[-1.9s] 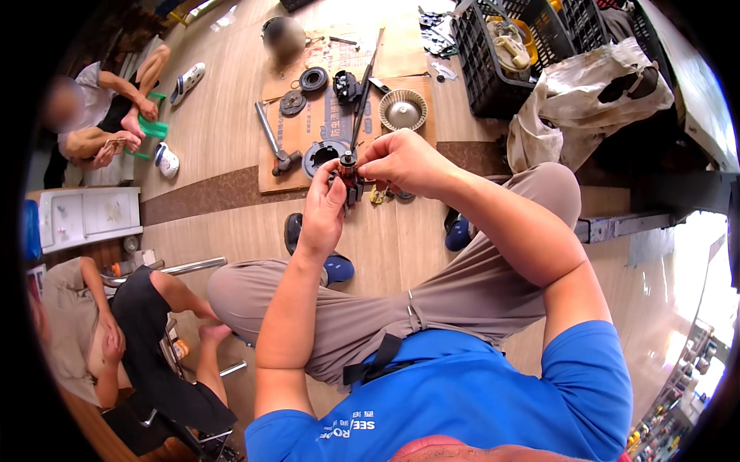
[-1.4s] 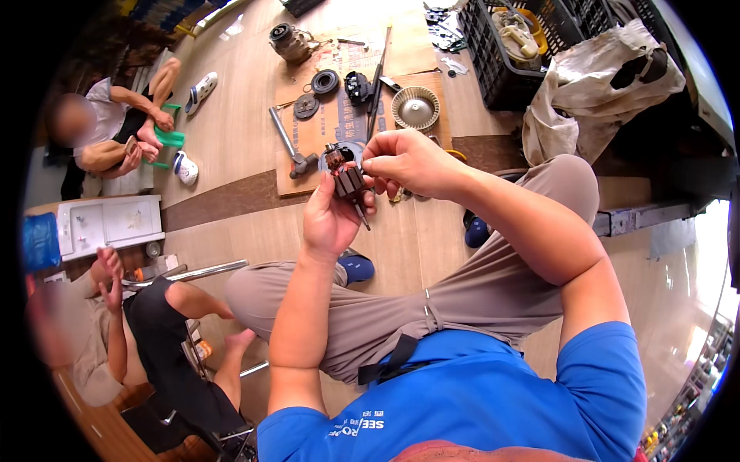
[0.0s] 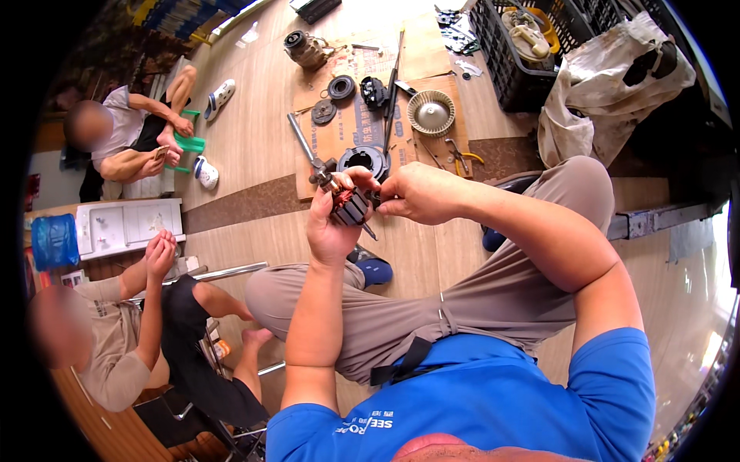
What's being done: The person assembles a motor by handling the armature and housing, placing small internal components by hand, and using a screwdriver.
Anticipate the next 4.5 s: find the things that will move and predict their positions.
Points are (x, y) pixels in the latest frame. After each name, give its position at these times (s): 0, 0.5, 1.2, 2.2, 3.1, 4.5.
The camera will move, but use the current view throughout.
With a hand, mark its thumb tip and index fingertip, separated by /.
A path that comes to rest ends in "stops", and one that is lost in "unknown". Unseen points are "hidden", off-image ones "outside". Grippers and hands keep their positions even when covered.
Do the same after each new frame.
motor armature with copper windings: (349, 204) (356, 203) (369, 197) (319, 190) (301, 185) (339, 220)
left hand: (320, 195)/(348, 187) (335, 204)/(359, 180) (368, 196)/(367, 184) (287, 183)/(305, 176) (289, 171)/(293, 175) (308, 216)/(336, 189)
right hand: (383, 212)/(389, 203) (378, 212)/(379, 208) (384, 164)/(389, 172) (421, 192)/(429, 189) (434, 122)/(422, 112) (369, 199)/(365, 202)

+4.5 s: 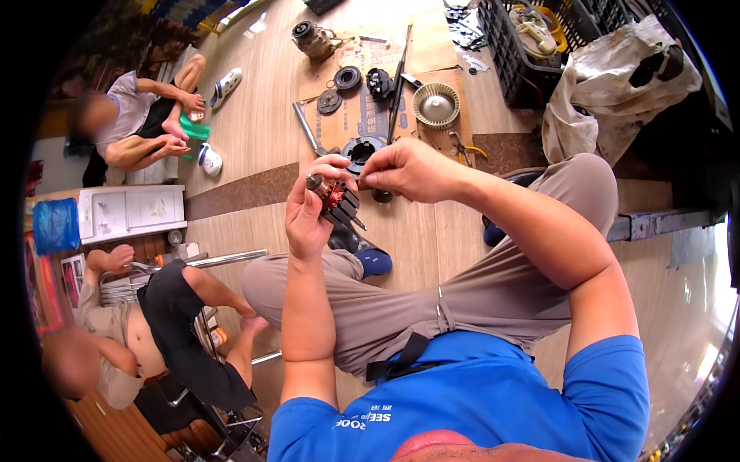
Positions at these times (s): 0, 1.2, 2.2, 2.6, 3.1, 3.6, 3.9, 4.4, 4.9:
motor armature with copper windings: (338, 202) (287, 196) (256, 191) (230, 197) (254, 207) (313, 207) (321, 191) (295, 174) (258, 197)
left hand: (306, 196)/(335, 172) (261, 171)/(284, 163) (234, 179)/(250, 170) (208, 192)/(223, 178) (210, 216)/(242, 190) (277, 207)/(312, 184) (303, 172)/(318, 168) (280, 163)/(281, 162) (218, 189)/(244, 175)
right hand: (369, 184)/(364, 187) (421, 124)/(424, 121) (469, 81)/(468, 71) (462, 88)/(459, 80) (414, 126)/(397, 101) (342, 193)/(339, 191) (353, 169)/(351, 164) (362, 216)/(358, 211) (403, 146)/(413, 148)

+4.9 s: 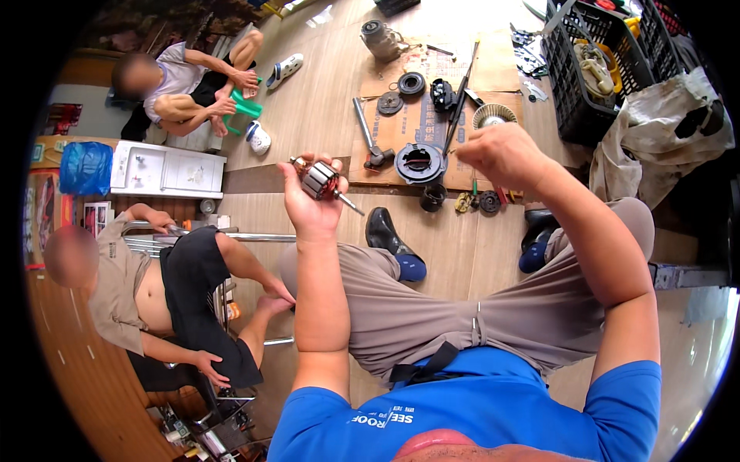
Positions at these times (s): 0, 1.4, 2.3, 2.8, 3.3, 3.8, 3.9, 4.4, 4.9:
motor armature with copper windings: (319, 180) (346, 182) (401, 197) (376, 183) (340, 182) (397, 200) (398, 202) (376, 181) (351, 184)
left hand: (279, 164)/(309, 156) (310, 157)/(339, 159) (389, 173)/(401, 175) (347, 154)/(367, 161) (306, 160)/(335, 161) (359, 175)/(390, 169) (367, 178)/(395, 173) (348, 152)/(365, 161) (315, 155)/(348, 158)
right hand: (471, 159)/(480, 163) (456, 205)/(462, 205) (425, 184)/(423, 189) (425, 207)/(420, 204) (461, 192)/(470, 189) (415, 217)/(402, 202) (416, 205)/(410, 207) (432, 213)/(443, 209) (465, 188)/(463, 177)

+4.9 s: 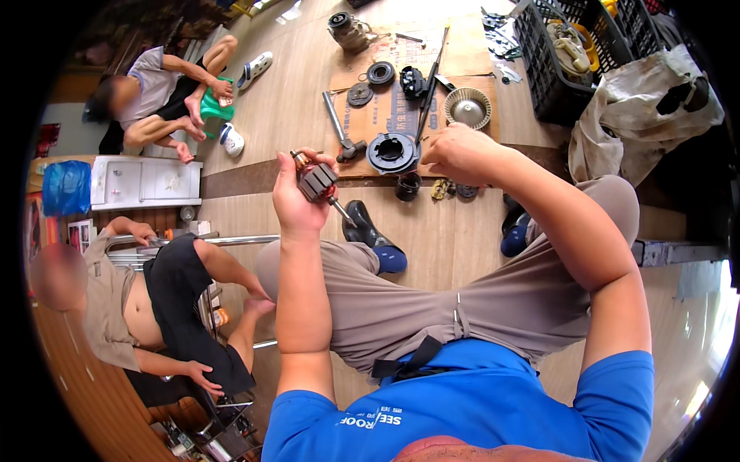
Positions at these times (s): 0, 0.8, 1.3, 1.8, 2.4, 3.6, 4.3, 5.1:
motor armature with copper windings: (316, 181) (366, 192) (325, 174) (337, 179) (380, 186) (359, 166) (310, 159) (365, 183)
left hand: (278, 155)/(311, 155) (346, 163)/(362, 164) (288, 153)/(312, 154) (297, 155)/(329, 153) (351, 169)/(370, 155) (371, 181)/(359, 145) (284, 156)/(308, 139) (351, 196)/(359, 145)
right hand: (436, 176)/(433, 164) (391, 176)/(387, 172) (413, 192)/(424, 186) (426, 196)/(412, 176) (402, 193)/(391, 200) (413, 145)/(408, 139) (433, 161)/(441, 157) (393, 186)/(390, 192)

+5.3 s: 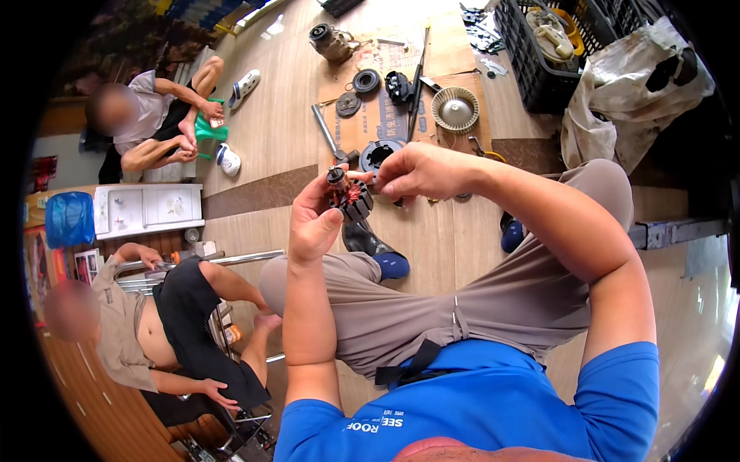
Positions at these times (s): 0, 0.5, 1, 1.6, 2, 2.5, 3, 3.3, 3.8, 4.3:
motor armature with copper windings: (350, 199) (352, 203) (351, 195) (364, 204) (362, 202) (360, 206) (356, 202) (360, 197) (371, 198) (376, 199)
left hand: (337, 214)/(345, 164) (334, 220)/(346, 169) (346, 216)/(348, 166) (360, 223)/(361, 170) (365, 221)/(363, 176) (351, 204)/(366, 176) (335, 192)/(366, 172) (339, 189)/(362, 168) (360, 205)/(366, 168) (358, 199)/(375, 170)
right hand: (386, 194)/(380, 194) (385, 198)/(389, 199) (399, 166)/(392, 163) (390, 178)/(382, 175) (387, 176)/(383, 174) (385, 176)/(381, 175) (388, 169)/(384, 164) (388, 174)/(384, 168) (397, 176)/(390, 168) (387, 180)/(382, 173)

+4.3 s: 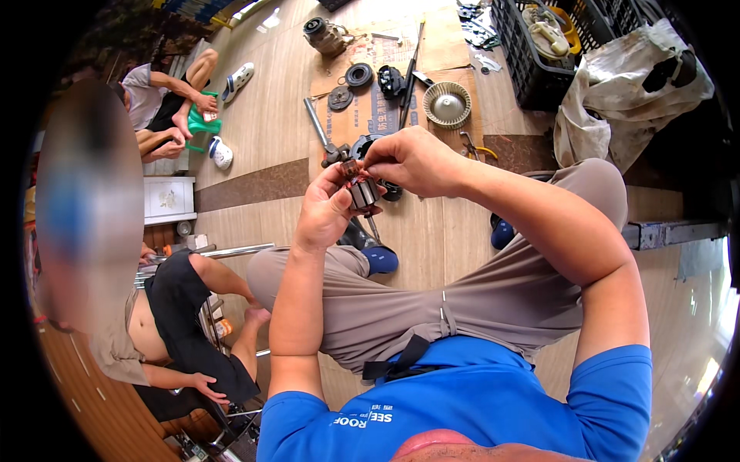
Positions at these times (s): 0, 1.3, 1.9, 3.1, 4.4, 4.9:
motor armature with copper windings: (362, 192) (353, 175) (356, 167) (352, 178) (321, 191) (303, 187)
left hand: (343, 191)/(362, 163) (364, 191)/(357, 158) (371, 176)/(355, 148) (342, 174)/(347, 147) (319, 174)/(321, 164) (290, 175)/(299, 162)
right hand: (373, 173)/(369, 165) (369, 169)/(367, 167) (371, 159)/(370, 157) (361, 156)/(366, 154) (416, 41)/(415, 44) (494, 152)/(494, 151)

